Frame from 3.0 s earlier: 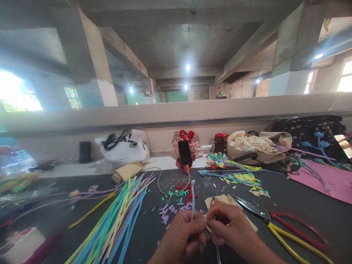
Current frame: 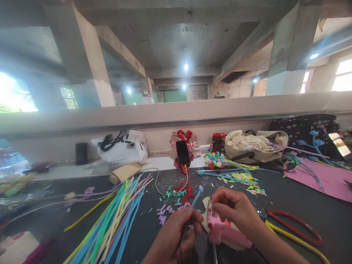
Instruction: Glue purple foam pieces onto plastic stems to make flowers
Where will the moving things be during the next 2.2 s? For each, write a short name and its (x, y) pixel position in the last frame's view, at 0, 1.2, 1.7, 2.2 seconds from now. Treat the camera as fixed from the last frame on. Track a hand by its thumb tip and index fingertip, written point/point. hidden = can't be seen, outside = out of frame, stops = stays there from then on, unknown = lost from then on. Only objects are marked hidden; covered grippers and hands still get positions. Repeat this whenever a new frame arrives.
light blue flower stem: (190, 211) (182, 209) (183, 220) (186, 219)
left hand: (194, 207)/(203, 221) (186, 200)/(192, 213) (189, 213)/(192, 225) (191, 212)/(193, 225)
right hand: (213, 207)/(213, 211) (210, 197)/(212, 200) (209, 199)/(210, 201) (208, 200)/(209, 202)

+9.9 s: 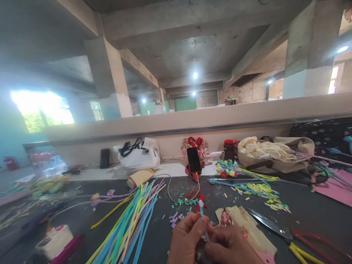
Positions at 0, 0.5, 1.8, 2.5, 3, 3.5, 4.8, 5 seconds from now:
light blue flower stem: (205, 229) (204, 230) (166, 236) (174, 241) (187, 238) (188, 241) (186, 243) (186, 244)
small purple foam piece: (201, 204) (199, 204) hidden hidden (194, 206) (195, 209) (194, 212) (195, 212)
left hand: (207, 218)/(207, 230) (203, 217)/(207, 224) (178, 207)/(180, 212) (188, 212)/(187, 223) (196, 216)/(197, 230) (197, 219)/(198, 235) (195, 223)/(198, 240) (197, 224)/(200, 240)
right hand: (208, 250)/(218, 261) (211, 226)/(221, 245) (206, 228)/(205, 236) (200, 223)/(200, 232) (202, 225)/(199, 231) (201, 225)/(197, 228) (203, 225)/(200, 230) (204, 226)/(202, 233)

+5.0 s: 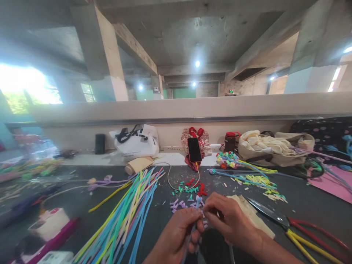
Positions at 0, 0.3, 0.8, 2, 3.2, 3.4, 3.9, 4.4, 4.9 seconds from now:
light blue flower stem: (190, 229) (193, 229) (197, 233) (196, 234) (196, 232) (194, 225) (202, 225) (201, 223) (201, 221)
small purple foam piece: (203, 213) (212, 200) (211, 214) (207, 216) (205, 213) (202, 206) (210, 209) (209, 207) (207, 204)
left hand: (201, 211)/(204, 225) (203, 212)/(205, 222) (203, 227)/(205, 241) (203, 226)/(202, 243) (201, 221)/(200, 236) (201, 212)/(204, 223) (205, 216)/(209, 226) (203, 215)/(205, 229) (204, 212)/(205, 224)
right hand: (208, 213)/(206, 219) (216, 201)/(216, 206) (215, 212)/(215, 217) (216, 215)/(212, 221) (214, 205)/(210, 209) (216, 196)/(209, 196) (219, 235)/(201, 206) (219, 231)/(204, 210) (219, 224)/(202, 205)

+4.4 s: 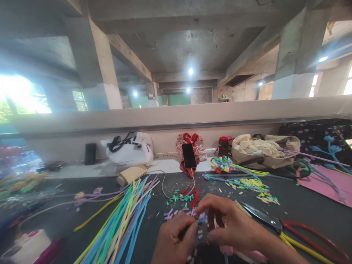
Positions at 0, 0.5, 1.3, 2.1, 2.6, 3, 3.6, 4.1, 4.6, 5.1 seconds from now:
left hand: (197, 225)/(199, 240) (197, 222)/(199, 235) (200, 229)/(197, 244) (202, 226)/(202, 242) (203, 227)/(202, 242) (203, 226)/(202, 242) (195, 225)/(197, 238) (200, 224)/(201, 238) (197, 221)/(198, 227) (197, 224)/(201, 225)
right hand: (213, 241)/(198, 220) (213, 234)/(195, 214) (204, 228)/(195, 218) (203, 226)/(195, 220) (205, 226)/(197, 226) (205, 225)/(195, 223) (207, 221)/(199, 212) (201, 224)/(195, 217) (203, 224)/(195, 203) (200, 223)/(196, 213)

